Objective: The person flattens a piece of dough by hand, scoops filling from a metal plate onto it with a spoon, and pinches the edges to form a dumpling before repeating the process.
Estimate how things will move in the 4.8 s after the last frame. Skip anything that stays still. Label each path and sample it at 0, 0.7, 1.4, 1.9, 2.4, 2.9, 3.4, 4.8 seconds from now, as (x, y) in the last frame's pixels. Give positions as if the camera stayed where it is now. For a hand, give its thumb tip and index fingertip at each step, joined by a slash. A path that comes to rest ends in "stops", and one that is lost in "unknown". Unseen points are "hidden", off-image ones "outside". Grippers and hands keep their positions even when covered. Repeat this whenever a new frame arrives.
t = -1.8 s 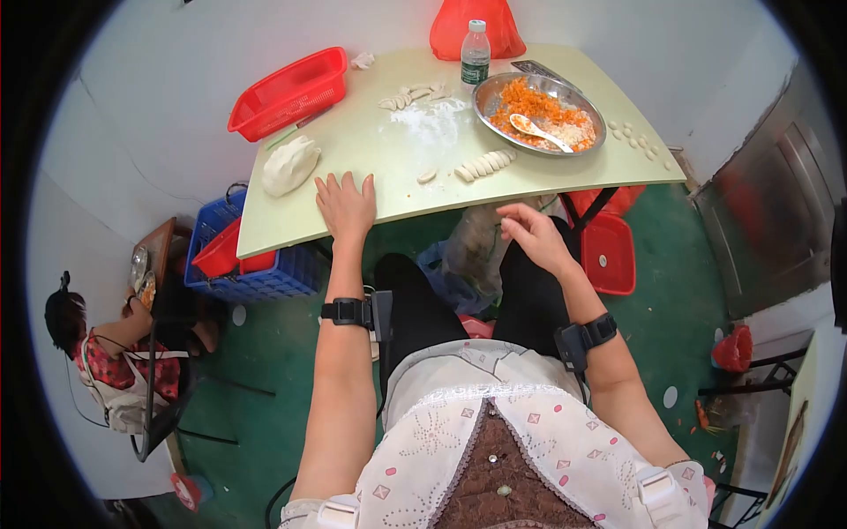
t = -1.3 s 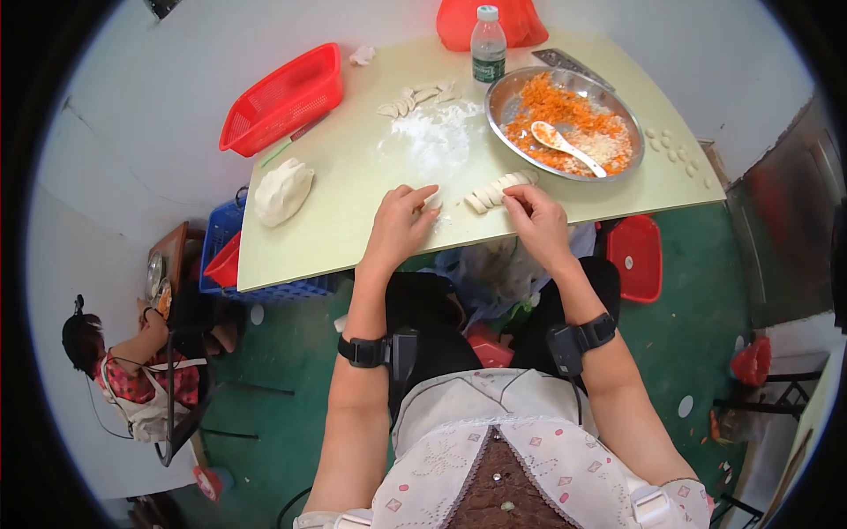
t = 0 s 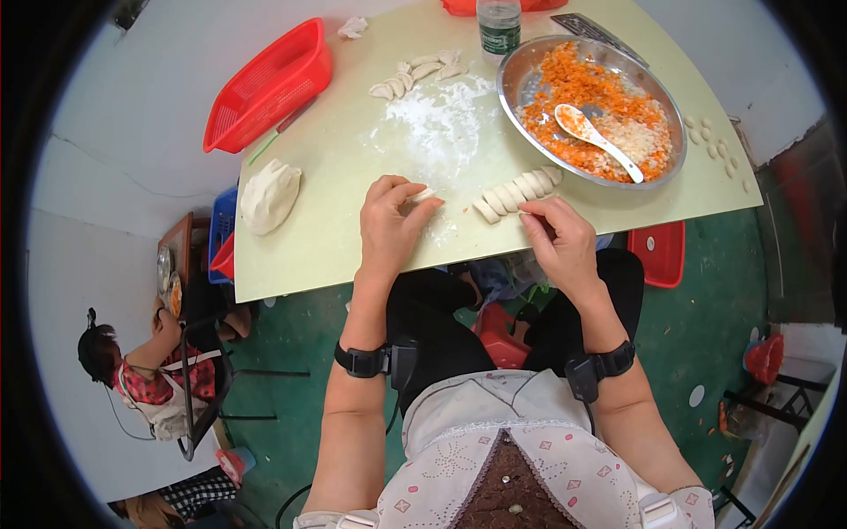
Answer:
left hand: (433, 207)/(419, 187) (449, 240)/(434, 187) (440, 209)/(402, 188) (427, 205)/(403, 188) (437, 205)/(416, 178) (453, 226)/(431, 183) (456, 237)/(425, 197) (430, 215)/(415, 205)

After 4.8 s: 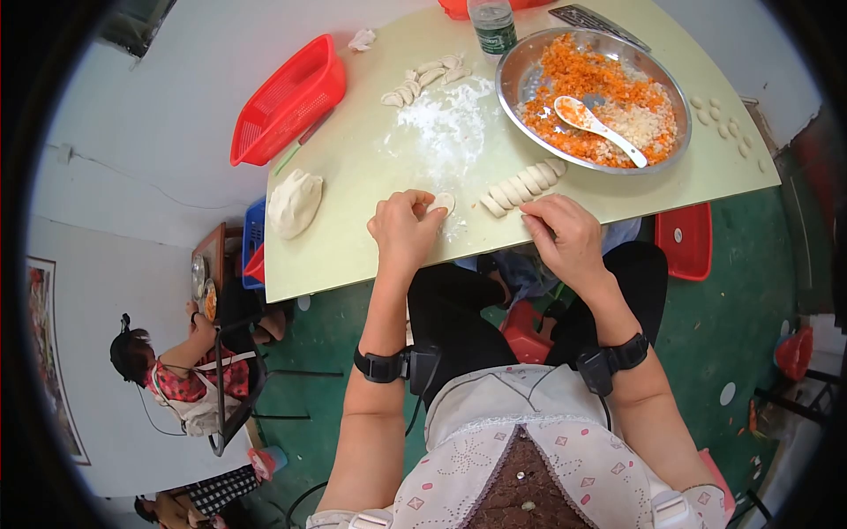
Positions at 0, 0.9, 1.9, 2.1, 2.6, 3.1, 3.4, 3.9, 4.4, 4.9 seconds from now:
small piece of dough: (442, 204) (447, 167) (450, 161) (450, 160) (452, 176) (454, 176) (456, 176) (457, 180) (474, 218) (473, 255)
left hand: (440, 213)/(426, 204) (452, 194)/(436, 153) (462, 189)/(451, 159) (472, 197)/(455, 166) (448, 183)/(444, 169) (476, 210)/(451, 172) (453, 185)/(444, 169) (456, 187)/(441, 178) (463, 214)/(461, 203) (459, 243)/(466, 236)
right hand: (532, 218)/(531, 210) (532, 221)/(531, 212) (531, 221)/(530, 214) (531, 220)/(530, 212) (532, 222)/(531, 215) (531, 220)/(530, 213) (533, 224)/(533, 217) (533, 223)/(532, 217) (499, 223)/(496, 216) (486, 247)/(485, 240)

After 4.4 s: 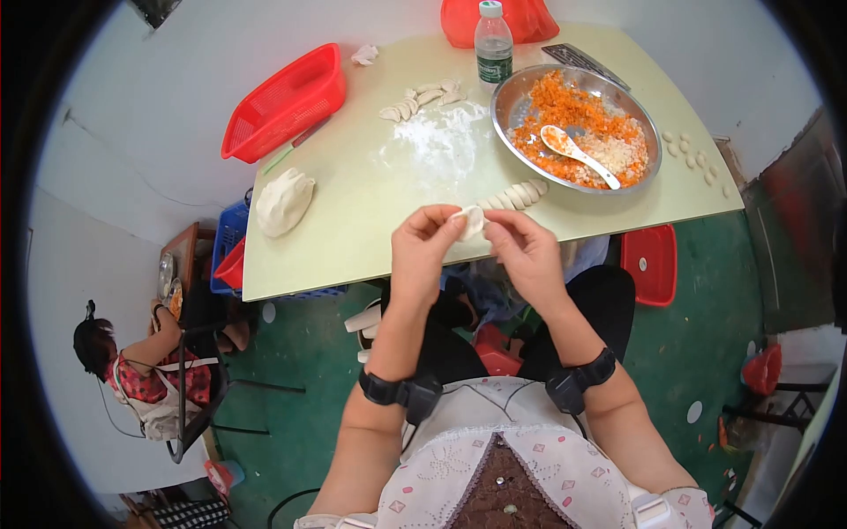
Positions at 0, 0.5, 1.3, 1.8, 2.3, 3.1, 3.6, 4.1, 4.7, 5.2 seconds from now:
small piece of dough: (468, 222) (465, 256) (462, 251) (463, 253) (458, 256) (465, 249) (461, 253) (460, 249) (455, 248) (456, 231)
left hand: (459, 218)/(457, 209) (453, 244)/(459, 239) (451, 248)/(456, 242) (448, 250)/(456, 248) (441, 245)/(450, 243) (451, 236)/(459, 233) (450, 244)/(453, 231) (451, 245)/(445, 226) (448, 250)/(439, 224) (446, 234)/(433, 204)
right hand: (492, 228)/(488, 222) (479, 248)/(477, 244) (465, 251)/(462, 256) (461, 254)/(461, 251) (464, 247)/(459, 254) (460, 246)/(470, 262) (463, 262)/(468, 268) (466, 257)/(468, 256) (467, 258)/(478, 269) (469, 233)/(465, 235)

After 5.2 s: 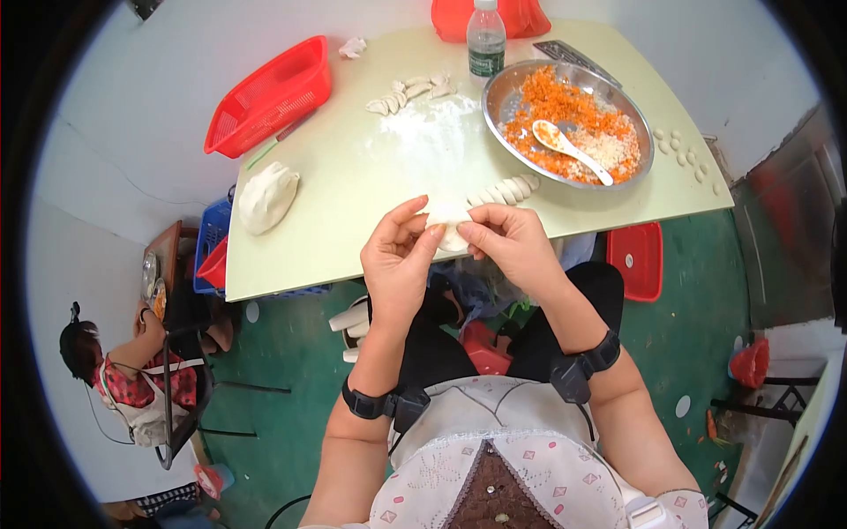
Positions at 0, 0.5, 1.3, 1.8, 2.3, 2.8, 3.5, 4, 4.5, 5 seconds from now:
small piece of dough: (449, 226) (457, 219) (454, 218) (453, 219) (481, 212) (397, 222) (384, 234) (411, 232) (435, 255) (470, 252)
left hand: (438, 229)/(425, 198) (438, 223)/(421, 187) (444, 226)/(428, 185) (446, 231)/(428, 186) (460, 231)/(442, 188) (357, 243)/(357, 217) (335, 258)/(342, 257) (353, 271)/(360, 271) (421, 249)/(428, 253) (456, 243)/(458, 246)
right hand: (462, 228)/(457, 230) (458, 226)/(454, 227) (477, 210)/(466, 202) (466, 238)/(463, 201) (479, 222)/(470, 221) (416, 206)/(407, 201) (416, 206)/(406, 194) (446, 199)/(433, 194) (436, 254)/(422, 237) (471, 253)/(457, 231)

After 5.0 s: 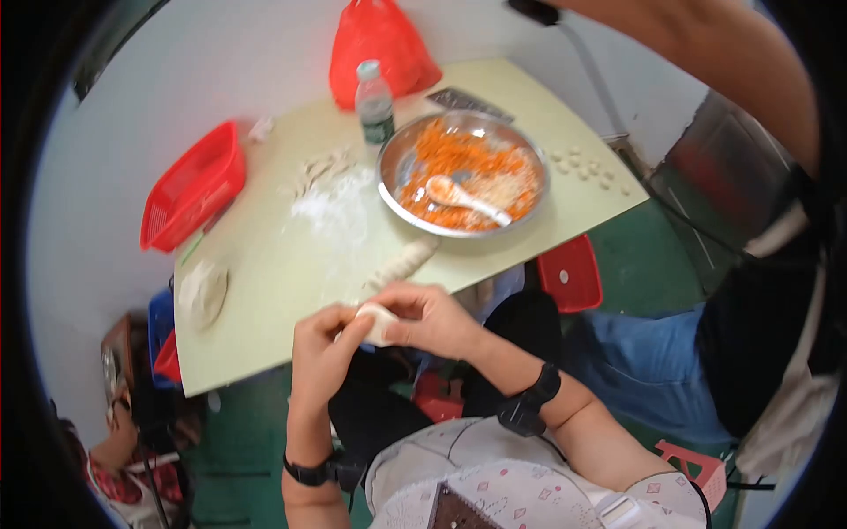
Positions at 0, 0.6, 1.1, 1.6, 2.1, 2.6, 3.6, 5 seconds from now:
small piece of dough: (379, 324) (364, 313) (374, 310) (367, 309) (375, 302) (364, 318) stops
left hand: (365, 318)/(369, 320) (356, 314)/(359, 309) (363, 313)/(367, 311) (349, 303)/(359, 312) (362, 309)/(368, 298) (342, 301)/(354, 304) (348, 295)/(358, 298) (347, 311)/(341, 292)
right hand: (377, 326)/(363, 308) (366, 305)/(360, 302) (369, 294)/(362, 299) (376, 289)/(362, 299) (380, 284)/(374, 289) (371, 294)/(367, 305) (376, 306)/(367, 310) (370, 328)/(364, 327)

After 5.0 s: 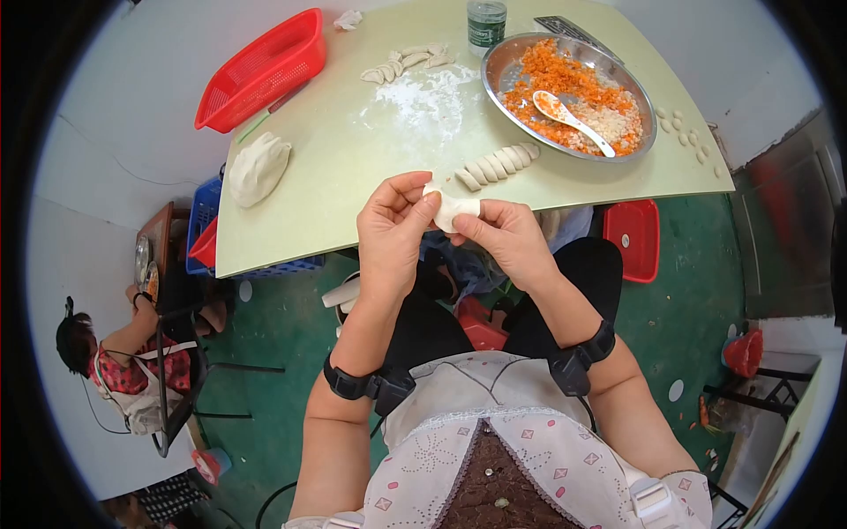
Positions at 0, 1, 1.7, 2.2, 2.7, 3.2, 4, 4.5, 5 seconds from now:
small piece of dough: (453, 208) (449, 212) (448, 219) (455, 222) (462, 222) (486, 210) (483, 153) (488, 139) (521, 118)
white ceramic spoon: (570, 119) (570, 119) (570, 119) (570, 119) (570, 119) (570, 119) (569, 117) (572, 114) (619, 91)
left hand: (433, 196)/(429, 175) (426, 202)/(429, 185) (429, 204)/(435, 198) (429, 204)/(441, 205) (432, 204)/(444, 201) (445, 174)/(489, 177) (476, 131)/(487, 134) (486, 121)/(496, 124) (511, 101)/(525, 106)
right hand: (454, 221)/(445, 220) (470, 197)/(452, 199) (465, 214)/(459, 205) (470, 204)/(460, 204) (470, 197)/(456, 202) (484, 179)/(496, 179) (603, 146)/(614, 145) (610, 142)/(613, 139) (624, 87)/(623, 77)

